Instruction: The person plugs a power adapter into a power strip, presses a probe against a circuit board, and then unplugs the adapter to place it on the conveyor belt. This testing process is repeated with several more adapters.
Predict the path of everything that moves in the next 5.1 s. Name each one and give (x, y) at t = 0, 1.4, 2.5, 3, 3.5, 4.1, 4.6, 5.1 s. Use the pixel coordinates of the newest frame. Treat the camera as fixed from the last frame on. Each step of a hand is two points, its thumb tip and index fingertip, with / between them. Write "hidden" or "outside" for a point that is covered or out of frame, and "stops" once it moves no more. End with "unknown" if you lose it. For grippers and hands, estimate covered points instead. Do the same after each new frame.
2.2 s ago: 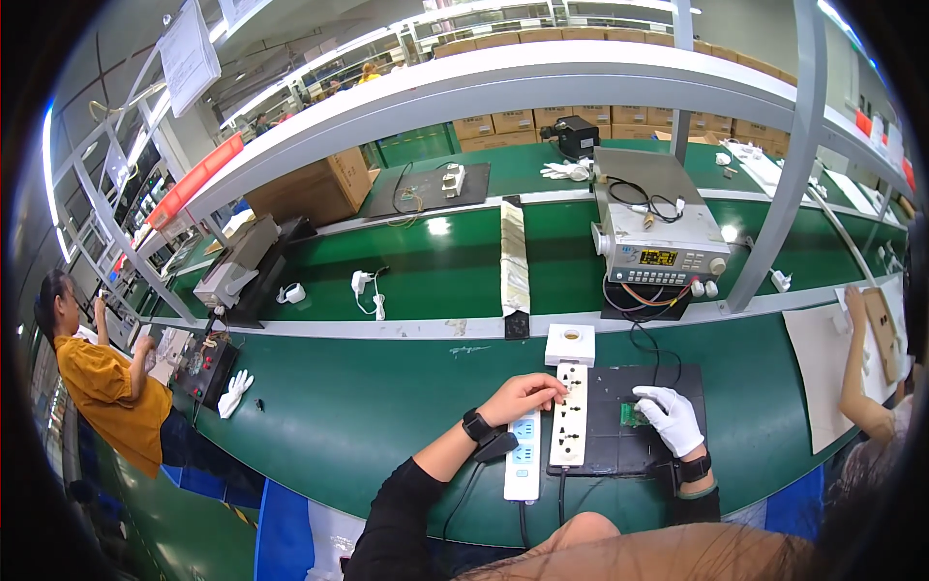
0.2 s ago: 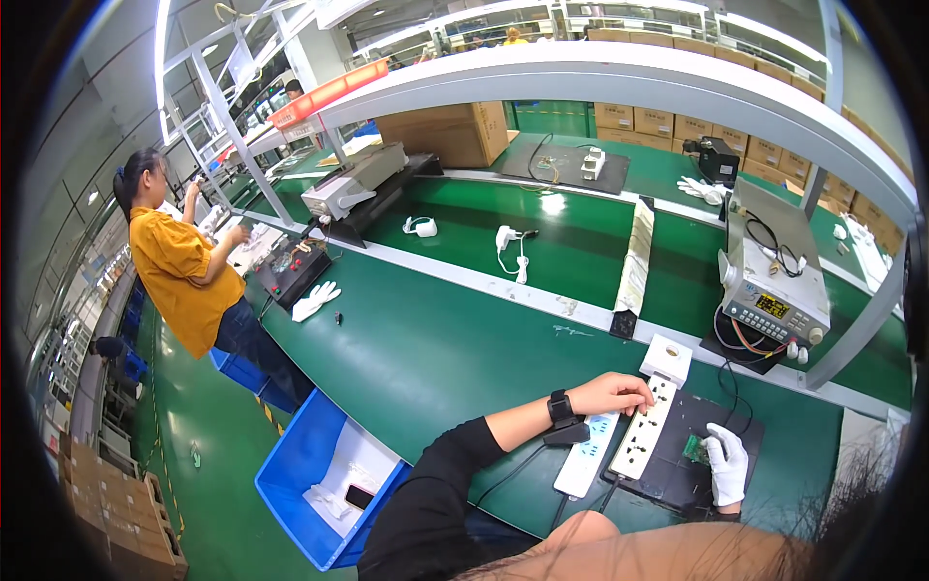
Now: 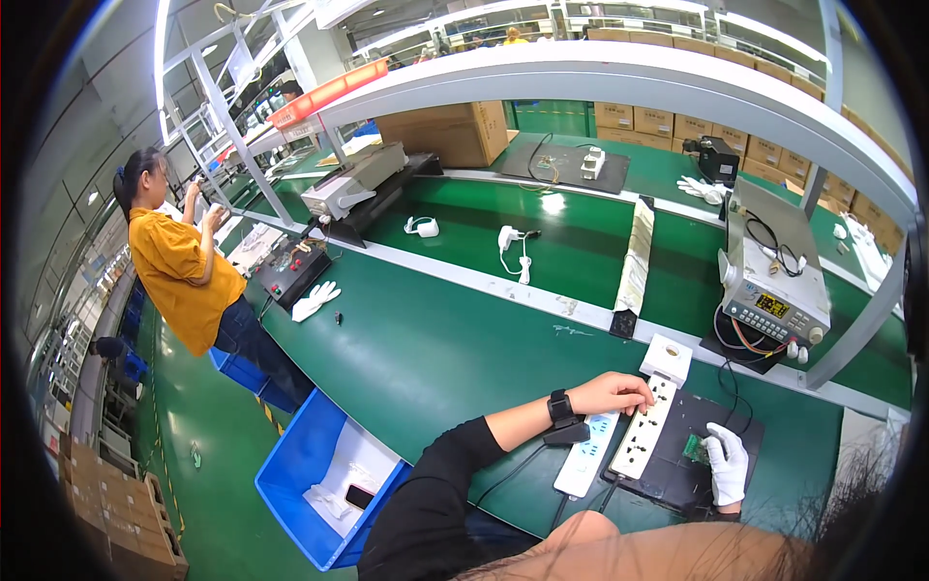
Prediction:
white power adapter with cable: (507, 237) (507, 237) (507, 237) (507, 237) (548, 241) (588, 326) (737, 486) (758, 412)
left hand: (642, 401)/(650, 404) (643, 400)/(650, 405) (639, 400)/(647, 404) (615, 356)/(623, 357) (542, 257)/(546, 254) (567, 308)/(576, 312) (661, 424)/(690, 413) (664, 349)/(669, 360)

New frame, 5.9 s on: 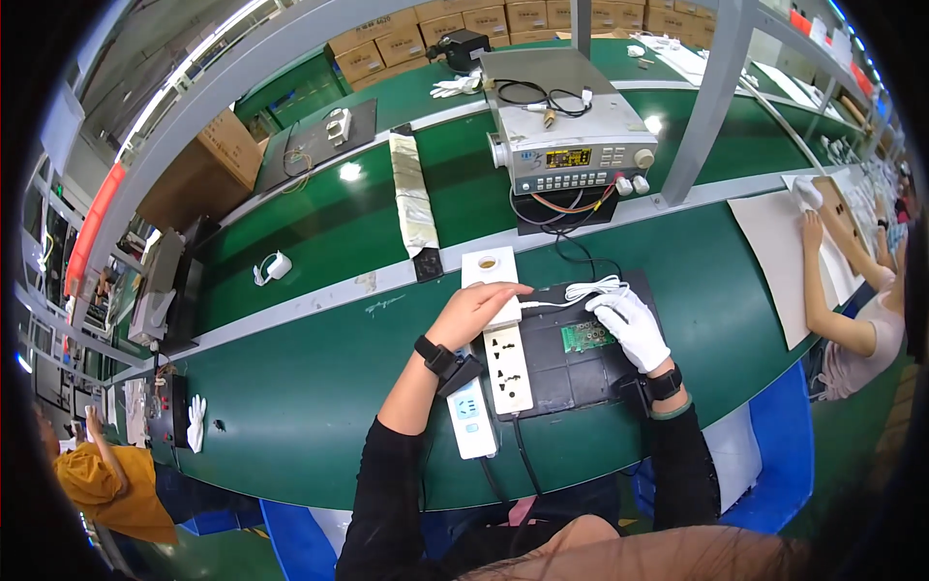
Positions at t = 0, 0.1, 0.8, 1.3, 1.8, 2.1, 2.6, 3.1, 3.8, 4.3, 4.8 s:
white power adapter with cable: (504, 309) (503, 309) (503, 312) (501, 311) (501, 310) (499, 310) (427, 204) (448, 191) (501, 182) hidden hidden
white power adapter with cable: (279, 266) (279, 266) (279, 266) (279, 266) (279, 266) (279, 266) (279, 266) (279, 266) (335, 245) (348, 205) (499, 338)
left hand: (511, 293)/(526, 291) (510, 293)/(524, 291) (512, 293)/(521, 294) (508, 291)/(516, 296) (510, 290)/(516, 298) (505, 284)/(516, 292) (408, 168)/(440, 173) (426, 185)/(435, 182) (331, 237)/(327, 239) (362, 212)/(353, 184) (516, 355)/(538, 312)
right hand: (598, 315)/(591, 307) (597, 314)/(590, 307) (589, 324)/(580, 314) (587, 327)/(579, 310) (594, 312)/(585, 290) (598, 310)/(585, 291) (590, 309)/(574, 306) (586, 310)/(569, 311) (606, 305)/(583, 309) (601, 306)/(585, 299) (582, 333)/(583, 300)

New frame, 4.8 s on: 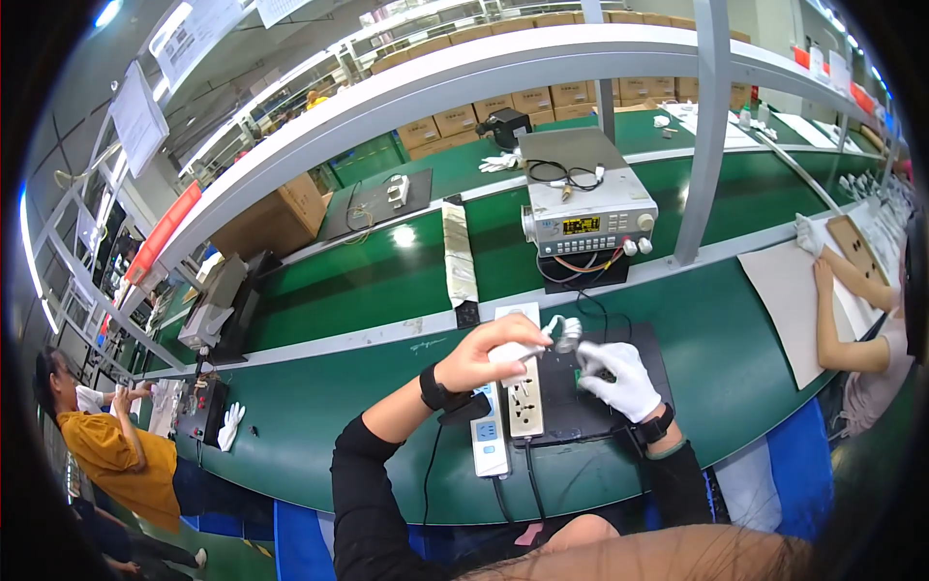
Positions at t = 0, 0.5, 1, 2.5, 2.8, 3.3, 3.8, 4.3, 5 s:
white power adapter with cable: (511, 353) (518, 318) (517, 333) (512, 335) (514, 334) (503, 343) (491, 345) stops
left hand: (525, 372)/(545, 340) (525, 337)/(535, 319) (528, 361)/(544, 345) (529, 370)/(535, 339) (531, 369)/(537, 337) stops
right hand: (590, 371)/(591, 342) (657, 330)/(630, 323) (606, 358)/(602, 348) (597, 364)/(594, 356) stops

